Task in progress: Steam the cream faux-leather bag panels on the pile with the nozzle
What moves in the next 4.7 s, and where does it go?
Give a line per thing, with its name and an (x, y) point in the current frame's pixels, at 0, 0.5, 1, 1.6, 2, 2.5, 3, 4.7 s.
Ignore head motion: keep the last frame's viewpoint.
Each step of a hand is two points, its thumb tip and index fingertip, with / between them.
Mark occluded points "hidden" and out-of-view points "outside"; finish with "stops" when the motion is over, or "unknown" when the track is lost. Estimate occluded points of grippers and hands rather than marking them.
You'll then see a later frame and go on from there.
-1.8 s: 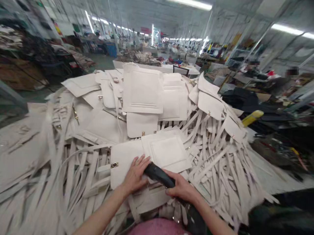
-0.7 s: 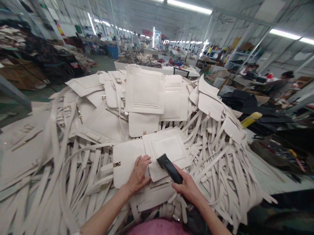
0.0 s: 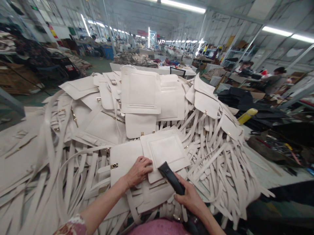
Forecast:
black steam nozzle with hose: (171, 178) (169, 181) (164, 179) (169, 192) (170, 182) (164, 183) (158, 163) (198, 148)
cream faux-leather bag panel with straps: (148, 157) (148, 157) (148, 158) (148, 159) (148, 158) (148, 157) (143, 173) (143, 146)
left hand: (148, 173)/(154, 172) (146, 173)/(149, 173) (145, 173)/(149, 165) (151, 178)/(152, 178) (151, 176)/(154, 178) (150, 170)/(152, 175) (154, 189)/(156, 192) (145, 135)/(139, 140)
right hand: (179, 197)/(173, 172) (178, 201)/(171, 174) (170, 195)/(163, 172) (182, 215)/(168, 187) (179, 203)/(171, 176) (172, 204)/(167, 177) (162, 175)/(157, 161) (197, 157)/(200, 146)

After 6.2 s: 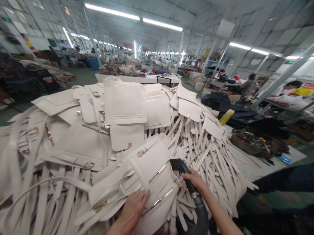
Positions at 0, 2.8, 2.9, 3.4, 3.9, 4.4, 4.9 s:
black steam nozzle with hose: (181, 168) (215, 169) (208, 168) (164, 162) (189, 164) (197, 190) (197, 189)
cream faux-leather bag panel with straps: (135, 175) (156, 89) (161, 97) stops
cream faux-leather bag panel with straps: (159, 206) (159, 206) (159, 206) (159, 206) (135, 169) (137, 181) (138, 174)
left hand: (140, 201)/(150, 192) (140, 83)/(138, 81) (146, 109)/(148, 105) (151, 200)/(161, 185) (131, 174)/(137, 165) (174, 182)/(175, 179) (156, 175)/(157, 169)
right hand: (184, 174)/(181, 167) (213, 181)/(216, 170) (208, 178)/(212, 168) (166, 171)/(163, 158) (188, 174)/(191, 164) (198, 202)/(204, 188) (200, 207)/(203, 188)

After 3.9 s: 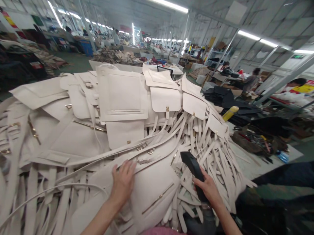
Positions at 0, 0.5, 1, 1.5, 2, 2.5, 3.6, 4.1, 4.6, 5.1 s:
black steam nozzle with hose: (192, 166) (200, 193) (201, 192) (201, 193) (175, 182) (178, 183) (118, 201) (120, 176) (131, 191) (142, 207)
cream faux-leather bag panel with straps: (137, 189) (139, 192) (140, 191) (148, 184) (139, 191) (121, 208) outside outside (112, 211) outside
left hand: (130, 176)/(137, 166) (175, 184)/(176, 180) (157, 177)/(157, 170) (166, 165)/(171, 162) (157, 189)/(157, 171) (167, 190)/(167, 174) (105, 204)/(106, 199) (109, 198)/(110, 195) (112, 179)/(114, 176) (110, 188)/(113, 184)
right hand: (192, 178)/(194, 165) (203, 208)/(207, 190) (205, 213)/(206, 190) (208, 217)/(205, 191) (180, 197)/(176, 176) (182, 195)/(181, 178) (129, 218)/(117, 197) (125, 195)/(120, 170) unknown

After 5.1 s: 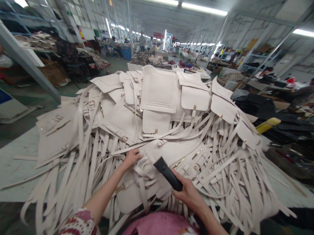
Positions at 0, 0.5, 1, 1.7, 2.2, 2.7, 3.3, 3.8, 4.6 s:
black steam nozzle with hose: (168, 174) (156, 166) (166, 165) (176, 178) (175, 180) (170, 173) (166, 173) (169, 163) (215, 174)
cream faux-leather bag panel with straps: (155, 168) (154, 175) (157, 175) (159, 168) (161, 168) (163, 167) (164, 165) (163, 165) (170, 160)
left hand: (143, 157)/(144, 155) (145, 166)/(146, 164) (144, 164)/(148, 157) (150, 164)/(154, 163) (154, 164)/(155, 166) (154, 163)/(154, 166) (157, 155)/(153, 163) (154, 153)/(155, 163) (173, 148)/(179, 145)
right hand: (177, 193)/(169, 170) (164, 185)/(155, 163) (174, 182)/(167, 159) (187, 201)/(176, 171) (186, 204)/(174, 174) (181, 195)/(171, 167) (176, 193)/(165, 169) (177, 182)/(170, 158) (217, 188)/(220, 172)

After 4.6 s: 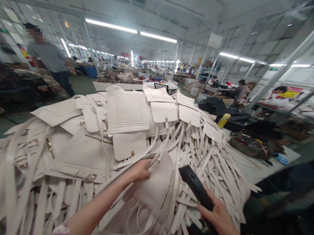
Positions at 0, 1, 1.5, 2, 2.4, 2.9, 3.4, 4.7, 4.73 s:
black steam nozzle with hose: (196, 187) (200, 202) (197, 180) (192, 175) (188, 164) (191, 175) hidden (156, 159) (157, 157)
cream faux-leather bag panel with straps: (150, 189) (147, 175) (149, 176) (150, 187) (149, 188) (148, 192) (149, 189) (154, 197) (153, 196)
left hand: (150, 173)/(157, 167) (165, 192)/(174, 187) (169, 195)/(174, 191) (170, 209)/(173, 208) (171, 212)/(174, 210) (171, 211)/(173, 213) (169, 213)/(173, 215) (176, 223)/(180, 210) (176, 223)/(180, 209)
right hand: (200, 204)/(200, 182) (207, 219)/(202, 197) (200, 192)/(197, 178) (195, 185)/(193, 173) (190, 168)/(189, 163) (195, 181)/(193, 173) unknown

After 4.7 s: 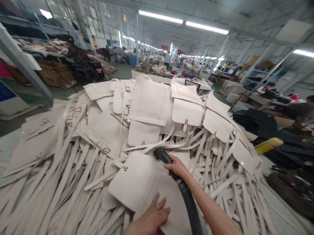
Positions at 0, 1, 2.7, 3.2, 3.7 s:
black steam nozzle with hose: (164, 157) (171, 183) (168, 167) (194, 192) (225, 221)
cream faux-leather bag panel with straps: (150, 192) (154, 199) hidden hidden (222, 96)
left hand: (163, 232)/(171, 221) (147, 222)/(145, 213) unknown
right hand: (167, 167)/(164, 156) (176, 194)/(173, 176) (171, 181)/(169, 164) unknown

